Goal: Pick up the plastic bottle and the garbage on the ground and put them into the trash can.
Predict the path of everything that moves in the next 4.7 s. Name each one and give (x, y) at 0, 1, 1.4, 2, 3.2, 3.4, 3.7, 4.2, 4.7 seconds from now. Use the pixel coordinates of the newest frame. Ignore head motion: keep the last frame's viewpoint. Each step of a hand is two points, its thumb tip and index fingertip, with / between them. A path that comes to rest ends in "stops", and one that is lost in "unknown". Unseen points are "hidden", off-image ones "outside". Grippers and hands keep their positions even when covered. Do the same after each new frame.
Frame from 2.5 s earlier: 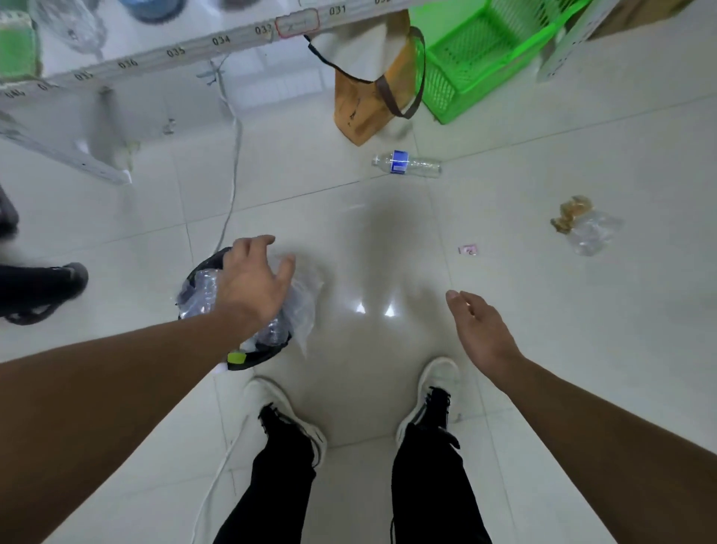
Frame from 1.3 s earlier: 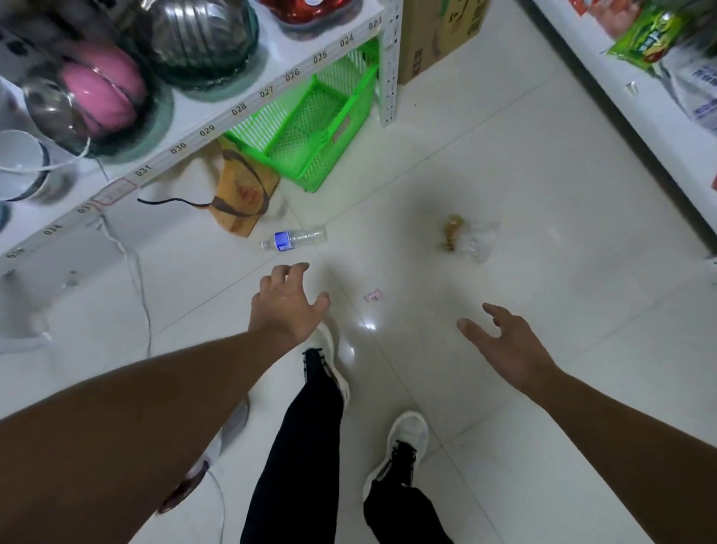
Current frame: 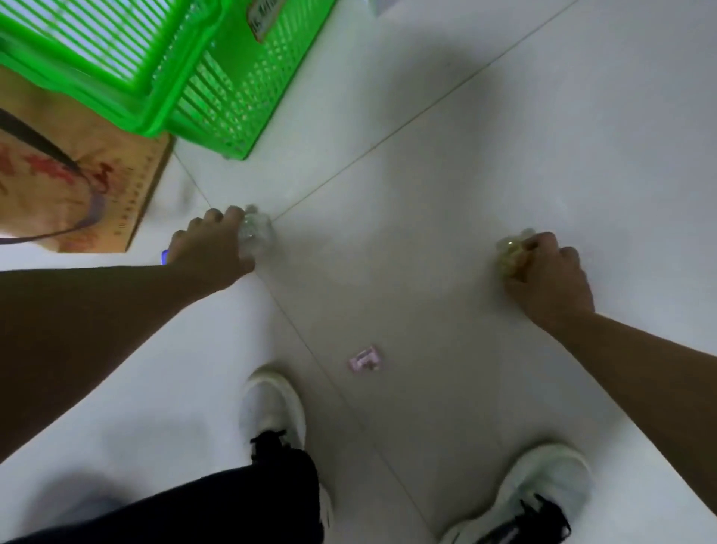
clear plastic bottle with blue label: (218, 241) outside outside outside outside outside outside outside outside
clear packaging bag with yellow-brown tape: (518, 256) (628, 387) (517, 420) (107, 525) outside outside outside outside (90, 502)
left hand: (250, 265)/(234, 229) outside outside unknown
right hand: (505, 273)/(528, 250) outside outside unknown

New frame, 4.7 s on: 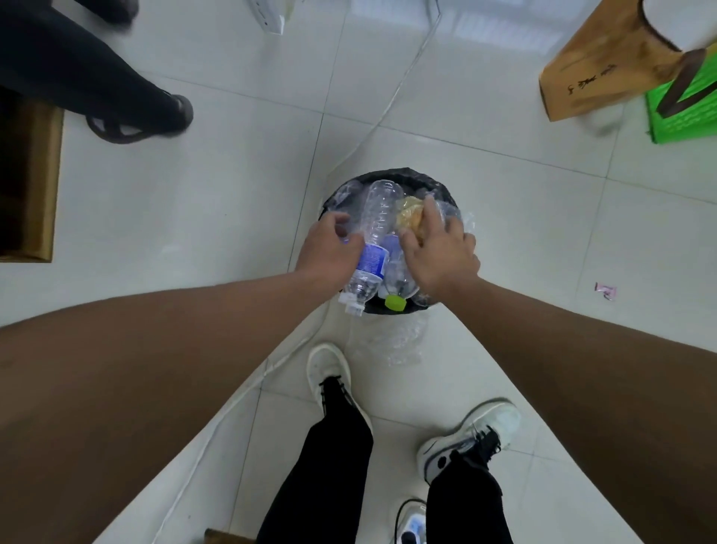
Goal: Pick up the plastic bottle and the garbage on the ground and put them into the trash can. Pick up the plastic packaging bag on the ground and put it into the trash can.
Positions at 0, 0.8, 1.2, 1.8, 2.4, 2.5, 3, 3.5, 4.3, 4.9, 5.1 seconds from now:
clear packaging bag with yellow-brown tape: (426, 219) (452, 206) (467, 200) (467, 200) (467, 200) (467, 200) (467, 200) (467, 200) (467, 200) (473, 203) (508, 218)
thin transparent plastic bag: (390, 335) (390, 335) (390, 335) (390, 335) (416, 349) (419, 358) (501, 381) (602, 378) (521, 280) (485, 234) (514, 247)
small pink wrapper: (605, 290) (605, 290) (605, 290) (605, 290) (605, 290) (605, 290) (605, 290) (605, 290) (605, 290) (592, 292) (634, 319)
left hand: (356, 230)/(347, 216) (362, 232)/(342, 215) (329, 292)/(304, 279) (421, 376)/(392, 339) (406, 351)/(406, 348) (415, 356)/(411, 364) (513, 369)/(504, 375) (666, 361)/(620, 336) (565, 250)/(560, 218) (500, 231)/(506, 209) (526, 242)/(532, 233)
right hand: (406, 228)/(429, 195) (505, 266)/(520, 236) (528, 313)/(540, 277) (513, 359)/(523, 325) (495, 342)/(509, 324) (521, 355)/(536, 333) outside outside outside (606, 301)/(601, 291) (620, 310)/(622, 310)

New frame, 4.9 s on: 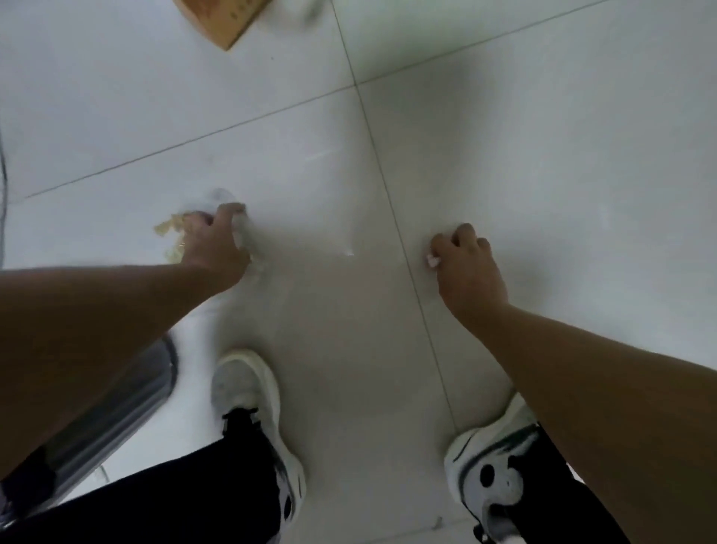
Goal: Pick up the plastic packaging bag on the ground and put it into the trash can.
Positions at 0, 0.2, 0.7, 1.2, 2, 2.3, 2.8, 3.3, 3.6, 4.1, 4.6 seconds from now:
clear packaging bag with yellow-brown tape: (207, 228) (249, 229) (582, 154) outside (159, 483) outside hidden outside outside outside outside
thin transparent plastic bag: (249, 260) (275, 268) (547, 239) outside outside outside outside outside outside (20, 432) outside
small pink wrapper: (432, 260) (493, 281) outside hidden hidden hidden hidden hidden outside outside outside
left hand: (249, 253)/(243, 215) (269, 260)/(271, 241) (683, 123)/(639, 160) unknown
right hand: (450, 268)/(439, 255) (463, 282)/(466, 278) outside unknown

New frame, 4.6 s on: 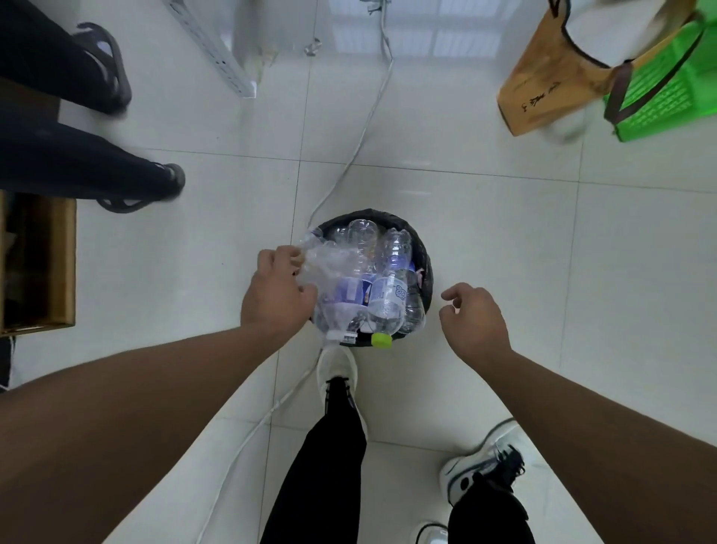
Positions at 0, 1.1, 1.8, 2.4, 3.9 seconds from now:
thin transparent plastic bag: (336, 297) (315, 354) (315, 354) (315, 354) (368, 272)
left hand: (306, 288)/(301, 256) (308, 324)/(283, 300) (295, 415)/(267, 393) (320, 365)/(297, 341) (339, 296)/(337, 270)
right hand: (451, 306)/(447, 298) (572, 387)/(579, 355) (473, 415)/(475, 370) (362, 379)/(368, 352) (397, 302)/(396, 266)

